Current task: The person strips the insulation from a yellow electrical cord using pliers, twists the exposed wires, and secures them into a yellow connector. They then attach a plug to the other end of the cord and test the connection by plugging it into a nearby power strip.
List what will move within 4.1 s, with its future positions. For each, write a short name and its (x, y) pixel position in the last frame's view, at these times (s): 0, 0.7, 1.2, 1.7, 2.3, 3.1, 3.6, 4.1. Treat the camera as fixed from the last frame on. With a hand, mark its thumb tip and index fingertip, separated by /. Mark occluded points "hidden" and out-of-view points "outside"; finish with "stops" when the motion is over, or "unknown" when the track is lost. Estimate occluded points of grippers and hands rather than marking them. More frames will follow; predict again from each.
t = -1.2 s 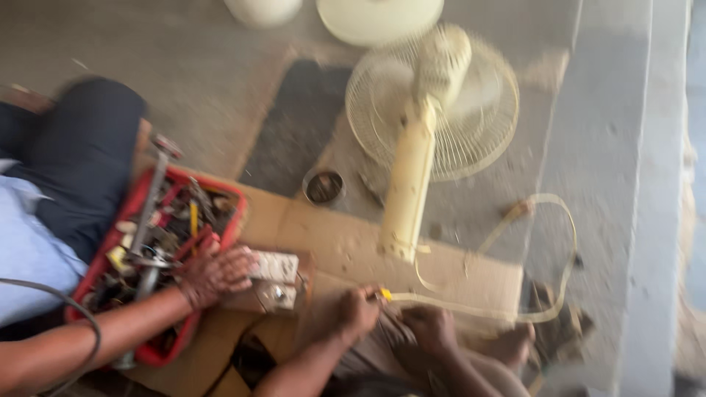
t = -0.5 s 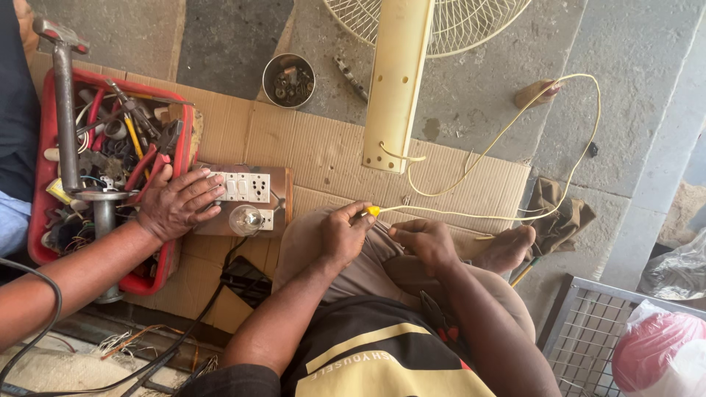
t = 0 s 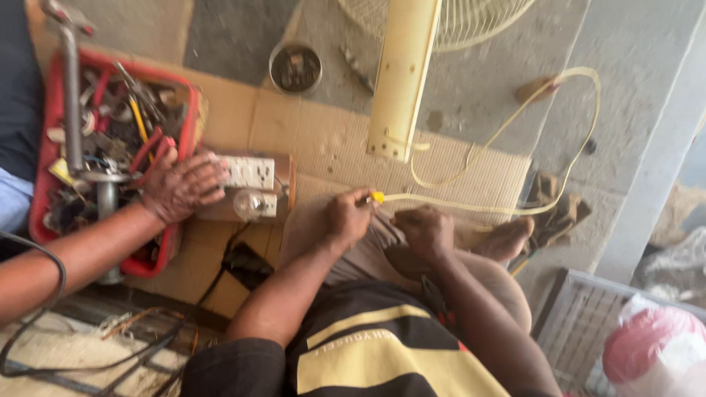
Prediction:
yellow plug with pale yellow cord: (377, 197) (378, 197) (410, 218) (316, 189) (222, 161) (231, 162) (258, 165) (264, 163)
small yellow-handled screwdriver: (393, 218) (393, 220) hidden hidden (506, 202) (488, 218) (489, 214) (484, 222)
left hand: (383, 197)/(379, 184) (383, 192)/(383, 176) (386, 161)/(398, 152) (143, 132)/(228, 133) (235, 143)/(234, 143) (225, 147)/(219, 137) (268, 158)/(254, 159) (246, 145)/(254, 149)
right hand: (385, 213)/(389, 204) (389, 222)/(389, 217) (444, 169)/(451, 153) (494, 59)/outside (481, 187)/(480, 181) (470, 194)/(470, 190) (468, 193)/(467, 191) (466, 199)/(465, 195)

